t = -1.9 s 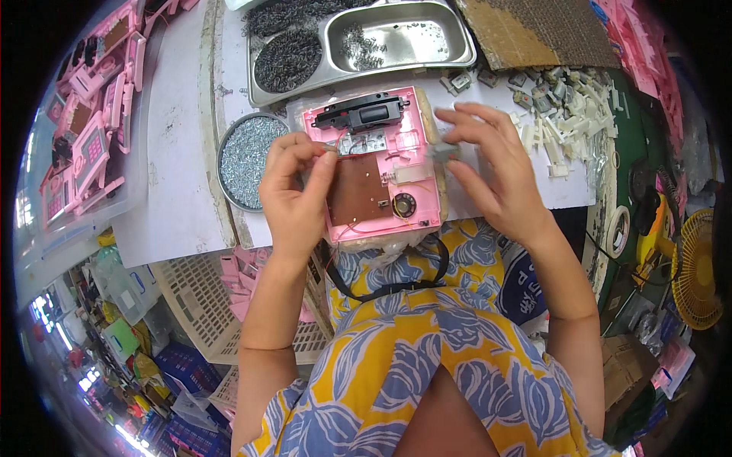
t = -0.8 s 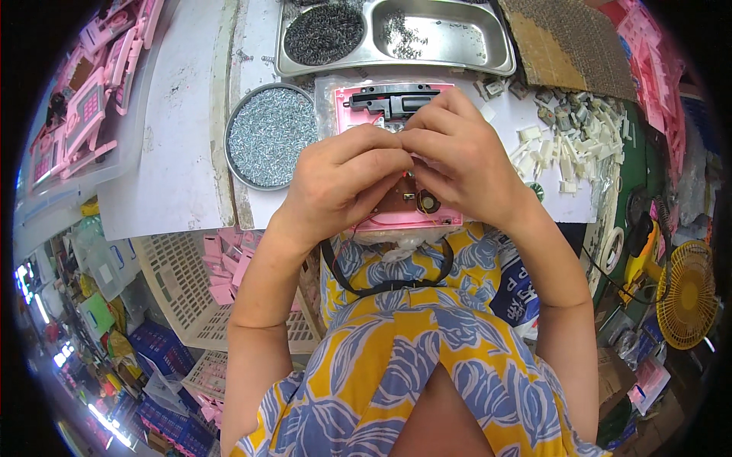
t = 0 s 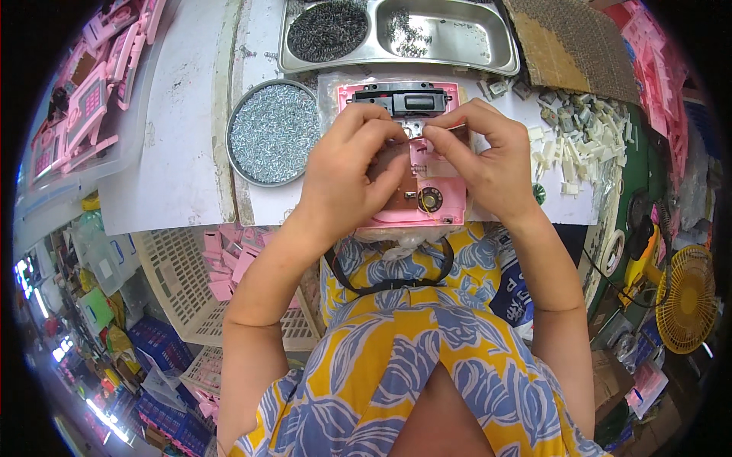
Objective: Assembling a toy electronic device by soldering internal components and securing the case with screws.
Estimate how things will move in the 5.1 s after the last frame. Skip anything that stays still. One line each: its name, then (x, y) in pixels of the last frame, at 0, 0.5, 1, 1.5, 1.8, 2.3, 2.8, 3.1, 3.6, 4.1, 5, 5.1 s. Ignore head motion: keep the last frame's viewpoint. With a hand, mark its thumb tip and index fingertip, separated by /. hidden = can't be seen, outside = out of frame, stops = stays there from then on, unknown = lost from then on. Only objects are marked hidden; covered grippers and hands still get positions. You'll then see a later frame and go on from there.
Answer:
left hand: (396, 155)/(398, 134) (385, 142)/(387, 132) (393, 147)/(401, 133) (391, 149)/(382, 142) (383, 130)/(368, 89) (403, 147)/(403, 141) (418, 150)/(420, 152) (427, 145)/(424, 136) (431, 150)/(430, 140) stops
right hand: (429, 134)/(434, 126) (442, 153)/(449, 134) (433, 152)/(440, 144) (418, 150)/(425, 139) (446, 153)/(460, 149) (474, 179)/(494, 180) (663, 235)/(665, 235) (658, 295)/(661, 277) (509, 208)/(527, 186) (496, 206)/(513, 186) (511, 206)/(530, 183) (510, 205)/(530, 183)

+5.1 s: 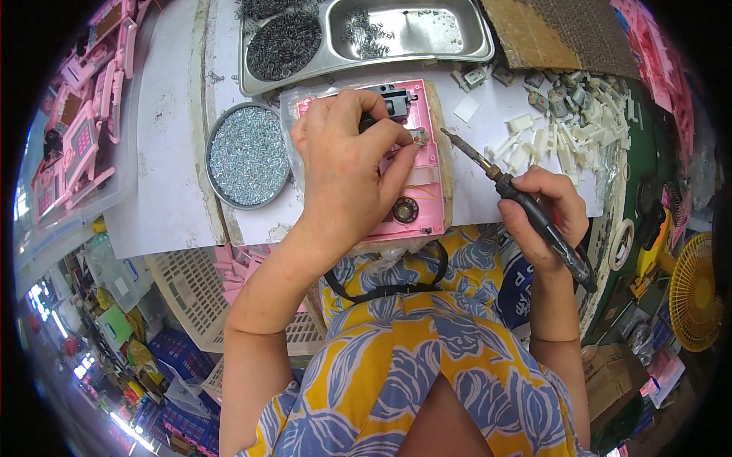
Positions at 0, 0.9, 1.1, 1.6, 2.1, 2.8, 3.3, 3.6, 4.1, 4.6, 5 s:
black soldering iron: (520, 202) (505, 198) (501, 198) (518, 201) (541, 174) (434, 116) (433, 139) (496, 177) (475, 189) (467, 193) (474, 189)
left hand: (407, 153)/(398, 147) (410, 144)/(402, 137) (410, 144)/(402, 137) (410, 143)/(404, 137) (341, 142)/(341, 137) (383, 147)/(382, 145) (368, 137)/(366, 140) (369, 137)/(357, 138) (366, 136)/(355, 139) stops
right hand: (495, 208)/(515, 181) (477, 201)/(494, 176) (475, 204)/(492, 179) (490, 203)/(509, 178) (520, 174)/(541, 145) (396, 132)/(385, 72) (398, 148)/(395, 99) (459, 181)/(470, 147) (448, 190)/(448, 165) (446, 189)/(435, 176) (452, 186)/(444, 168)

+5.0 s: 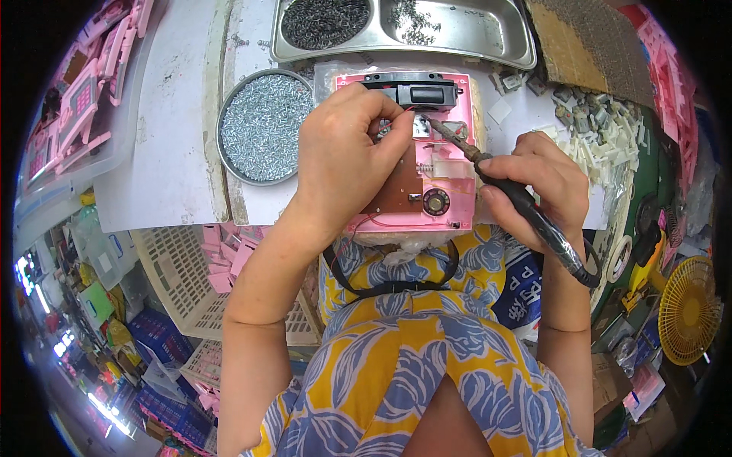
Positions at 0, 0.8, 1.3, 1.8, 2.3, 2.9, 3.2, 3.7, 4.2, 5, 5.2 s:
black soldering iron: (511, 190) (506, 189) (509, 195) (533, 195) (540, 197) (465, 88) (447, 91) (438, 98) (546, 171) (507, 188) (505, 191)
right hand: (487, 184)/(487, 164) (472, 184)/(479, 163) (484, 190)/(488, 170) (507, 192)/(519, 171) (514, 193)/(525, 170) (447, 103)/(425, 48) (434, 106)/(404, 54) (439, 104)/(392, 62) (519, 165)/(525, 128) (480, 176)/(474, 153) (480, 179)/(471, 154)

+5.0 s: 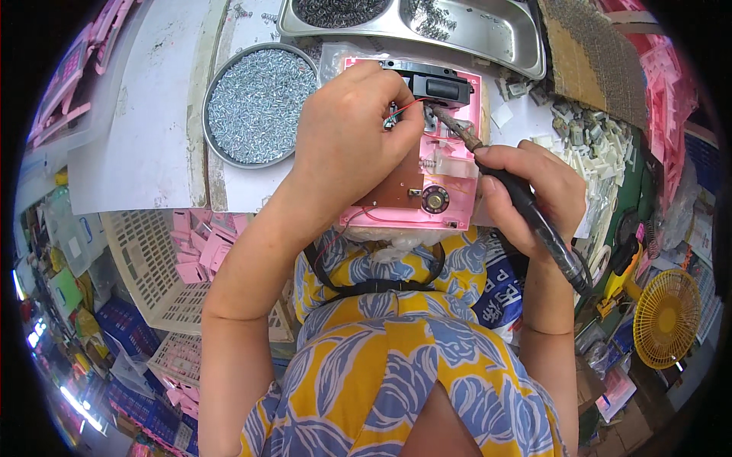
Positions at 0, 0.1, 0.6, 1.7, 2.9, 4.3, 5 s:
black soldering iron: (512, 192) (511, 195) (510, 196) (591, 215) (553, 255) (552, 243) (528, 246)
left hand: (416, 105)/(401, 103) (415, 106)/(400, 104) (413, 108)/(399, 108) (433, 185)/(448, 174) (429, 180)/(432, 170) (421, 189)/(435, 180) (414, 197)/(433, 185)
right hand: (486, 178)/(485, 154) (484, 181)/(481, 155) (486, 185)/(484, 163) (575, 213)/(591, 186) (535, 263)/(536, 235) (539, 251)/(539, 222) (505, 248)/(505, 224)

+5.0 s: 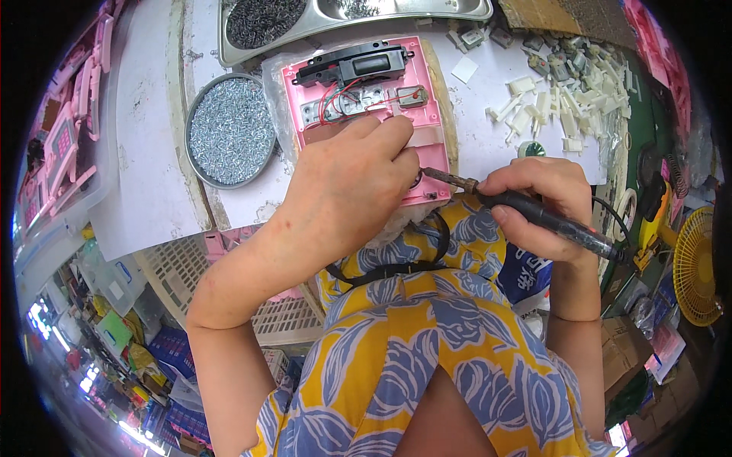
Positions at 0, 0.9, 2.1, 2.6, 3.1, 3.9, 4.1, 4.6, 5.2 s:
black soldering iron: (520, 205) (538, 215) (684, 259) (685, 260) hidden hidden hidden hidden hidden
left hand: (390, 177)/(404, 161) (387, 170)/(402, 155) (385, 174)/(389, 168) (376, 175)/(392, 158) (376, 155)/(401, 131) (383, 114)/(394, 85) (381, 115)/(397, 87) (384, 122)/(407, 92) (383, 122)/(399, 90)
right hand: (496, 211)/(487, 185) (512, 217)/(515, 190) (686, 220)/(690, 215) (692, 234)/(693, 234) (653, 199)/(645, 185) (460, 128)/(464, 108) (422, 97)/(447, 91) (429, 95)/(448, 96) (439, 97)/(449, 94)

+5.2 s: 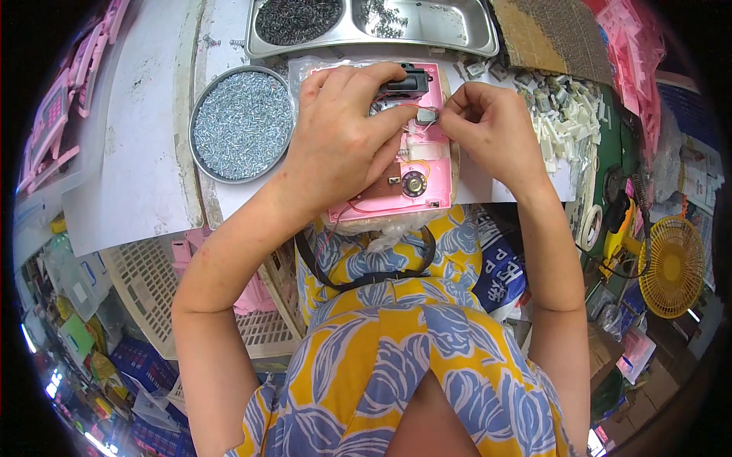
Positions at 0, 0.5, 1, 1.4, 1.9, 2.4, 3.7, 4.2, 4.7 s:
pink plastic back cover: hidden hidden hidden hidden hidden hidden (653, 77) (412, 87) (382, 137)
left hand: (393, 135)/(413, 108) (393, 155)/(417, 123) (373, 157)/(403, 126) (373, 159)/(401, 127) (373, 160)/(405, 130) (372, 183)/(412, 131) (397, 180)/(415, 71) (369, 133)/(320, 63) (353, 179)/(311, 119)
right hand: (441, 118)/(448, 116) (443, 112)/(445, 123) (433, 118)/(441, 122) (429, 121)/(441, 124) (435, 120)/(442, 122) (646, 109)/(643, 107) unknown

